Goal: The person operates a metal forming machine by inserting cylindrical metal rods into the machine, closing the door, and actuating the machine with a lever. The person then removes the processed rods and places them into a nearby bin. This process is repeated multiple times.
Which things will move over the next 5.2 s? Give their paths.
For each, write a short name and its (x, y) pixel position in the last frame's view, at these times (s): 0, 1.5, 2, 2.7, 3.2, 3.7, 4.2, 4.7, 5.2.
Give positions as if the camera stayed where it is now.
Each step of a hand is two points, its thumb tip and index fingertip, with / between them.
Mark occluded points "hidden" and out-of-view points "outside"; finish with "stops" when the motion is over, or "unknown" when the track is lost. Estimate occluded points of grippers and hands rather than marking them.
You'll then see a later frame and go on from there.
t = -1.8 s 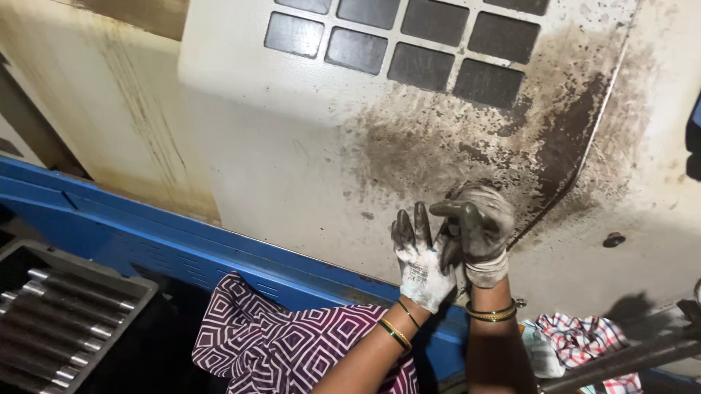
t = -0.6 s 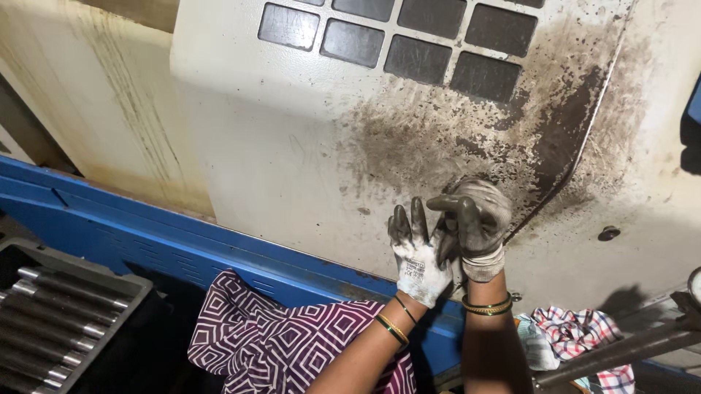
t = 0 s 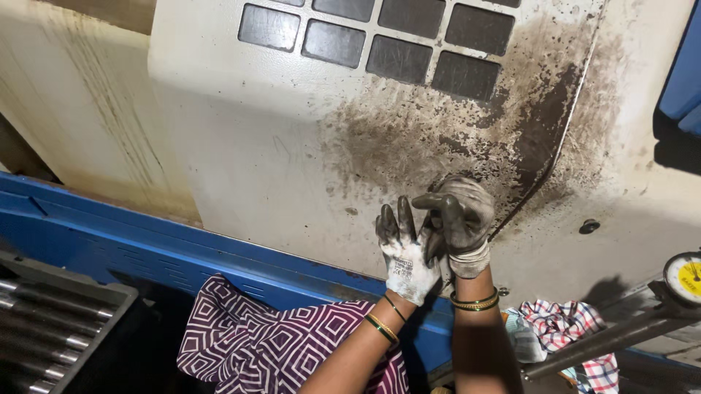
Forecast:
right hand: (444, 197)/(431, 196) (436, 206)/(432, 203) (430, 208)/(428, 204) (435, 209)/(435, 202) (438, 207)/(439, 202) (434, 201)/(435, 197) (435, 204)/(430, 204) stops

